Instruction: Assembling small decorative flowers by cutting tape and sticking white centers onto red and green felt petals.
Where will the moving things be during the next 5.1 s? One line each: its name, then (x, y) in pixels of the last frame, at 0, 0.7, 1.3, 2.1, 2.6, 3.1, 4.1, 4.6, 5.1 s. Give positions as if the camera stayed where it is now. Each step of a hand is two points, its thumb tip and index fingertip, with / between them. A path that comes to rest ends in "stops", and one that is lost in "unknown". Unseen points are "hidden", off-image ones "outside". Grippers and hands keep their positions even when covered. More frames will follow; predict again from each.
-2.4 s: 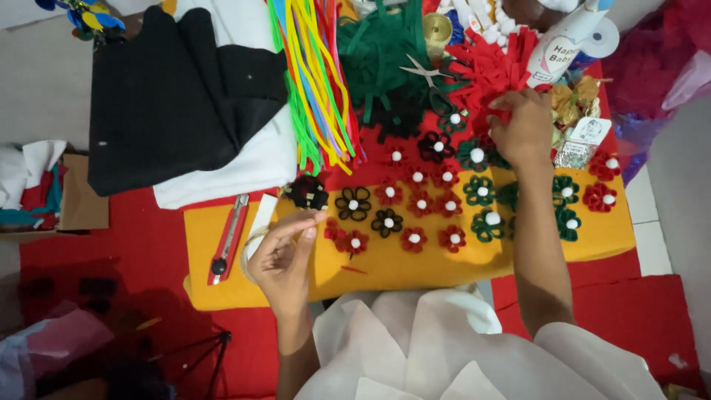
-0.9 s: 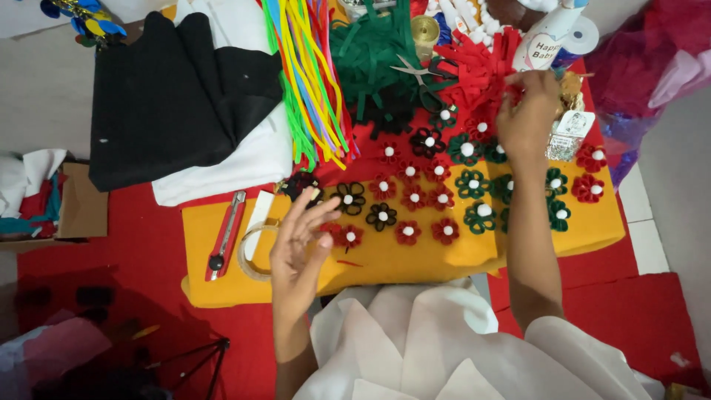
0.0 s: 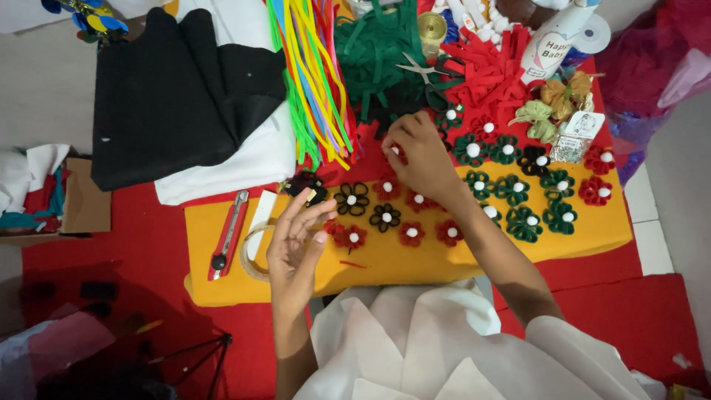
red felt strip: (398, 153) (390, 204) (390, 209) (412, 232) (391, 217) (389, 217) (399, 223) (402, 213) (341, 230)
small piece of tape: (311, 194) (325, 179) (337, 184) (392, 190) (419, 223) hidden hidden hidden hidden
left hand: (324, 231)/(307, 190) (395, 219)/(316, 171) (400, 216)/(330, 173) (417, 233)/(378, 182) (396, 222)/(355, 174) (394, 221)/(351, 180) (403, 226)/(364, 191) (390, 239)/(372, 207) (292, 243)/(294, 225)
right hand: (388, 151)/(389, 149) (398, 206)/(394, 201) (400, 202)/(402, 200) (399, 189)/(401, 188) (421, 222)/(424, 222) (399, 220)/(409, 219) (408, 218)/(408, 214) (411, 214)/(411, 210) (341, 221)/(345, 221)

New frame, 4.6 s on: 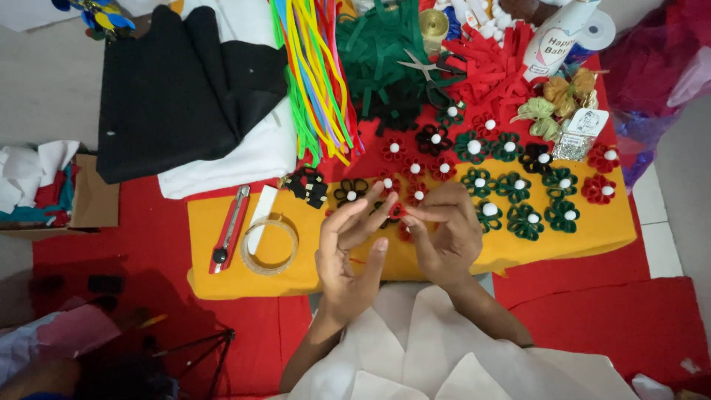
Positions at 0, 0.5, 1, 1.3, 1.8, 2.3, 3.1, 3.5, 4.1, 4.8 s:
red felt strip: (398, 210) (340, 227) (330, 228) hidden hidden hidden hidden hidden hidden hidden
red felt flower with white center: (348, 238) (348, 238) (348, 238) (348, 238) hidden hidden (395, 252) (391, 257) (395, 255) (399, 254)
left hand: (385, 236)/(367, 203) (290, 239)/(292, 221) (311, 251)/(309, 235) (338, 248)/(339, 234) (351, 246)/(363, 230) (349, 240)/(370, 230) (385, 249)/(397, 239) (383, 265)/(392, 251) (384, 262)/(396, 247) (393, 268)/(402, 244)
right hand: (407, 211)/(407, 207) (340, 218)/(344, 218) (331, 223)/(336, 224) (378, 221)/(376, 217) (422, 252)/(418, 249) (442, 251)/(439, 253) (454, 245)/(450, 246) (450, 244)/(448, 243) (409, 250)/(410, 225) (414, 246)/(414, 224)

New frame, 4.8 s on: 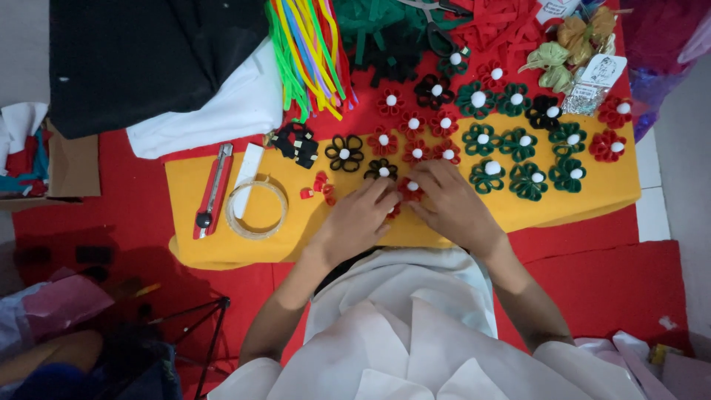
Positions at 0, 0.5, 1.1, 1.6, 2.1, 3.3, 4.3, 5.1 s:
red felt petal loop: (328, 190) (328, 190) (368, 199) (356, 186) (327, 213) (332, 205) stops
left hand: (386, 225)/(396, 200) (364, 209)/(372, 201) (364, 201)/(372, 193) (359, 193)/(350, 188) (329, 218)/(320, 222) (330, 214)/(324, 200) (304, 209)/(304, 197) (319, 204)/(318, 194)
right hand: (409, 202)/(408, 178) (408, 207)/(407, 204) (396, 214)/(395, 201) (413, 206)/(410, 196) (359, 204)/(359, 201) (342, 212)/(340, 198) (334, 182)/(336, 181) (324, 195)/(332, 191)

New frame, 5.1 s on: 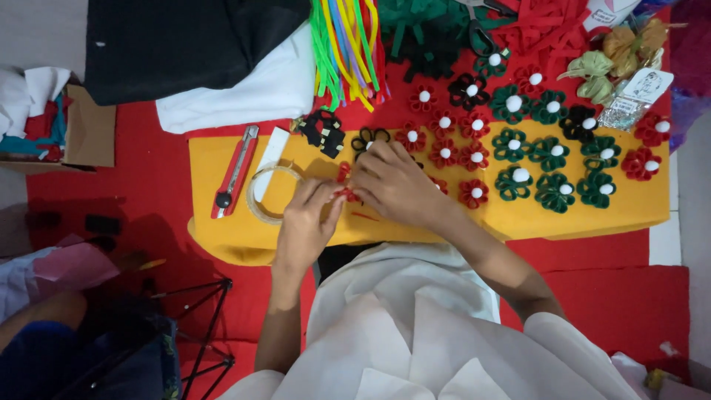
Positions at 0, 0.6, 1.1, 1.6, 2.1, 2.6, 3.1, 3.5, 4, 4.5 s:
red felt petal loop: (344, 168) (344, 168) (344, 168) (344, 168) (344, 168) (332, 174) (330, 175) hidden hidden hidden
red felt petal loop: (341, 177) (345, 189) (345, 192) (345, 193) (347, 194) (347, 192) stops
left hand: (344, 196)/(344, 187) (342, 193)/(343, 187) (342, 201)/(344, 182) (341, 202)/(345, 186) (347, 205)/(349, 189) (330, 198)/(332, 181) (332, 197)/(328, 179) (330, 193)/(332, 180) (344, 180)/(351, 179) (347, 184)/(355, 181)
right hand: (351, 188)/(359, 184) (355, 161)/(353, 166) (350, 171)/(357, 173) (363, 191)/(367, 189) (366, 188)/(362, 185) (362, 178)/(354, 174) (336, 172)/(340, 170) (358, 171)/(354, 170) (370, 185)/(373, 182) (370, 188)/(378, 187)

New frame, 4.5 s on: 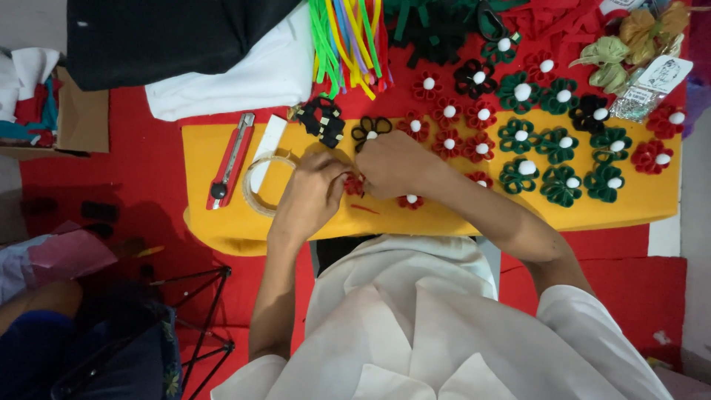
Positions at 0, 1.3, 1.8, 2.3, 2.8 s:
left hand: (345, 176)/(353, 172) (338, 176)/(346, 171) (340, 171)/(344, 167) (330, 194)/(340, 169) (340, 193)/(349, 169)
right hand: (369, 179)/(378, 178) (361, 172)/(372, 174) (362, 175)/(369, 174) (373, 178)/(376, 174) (366, 180)/(358, 167)

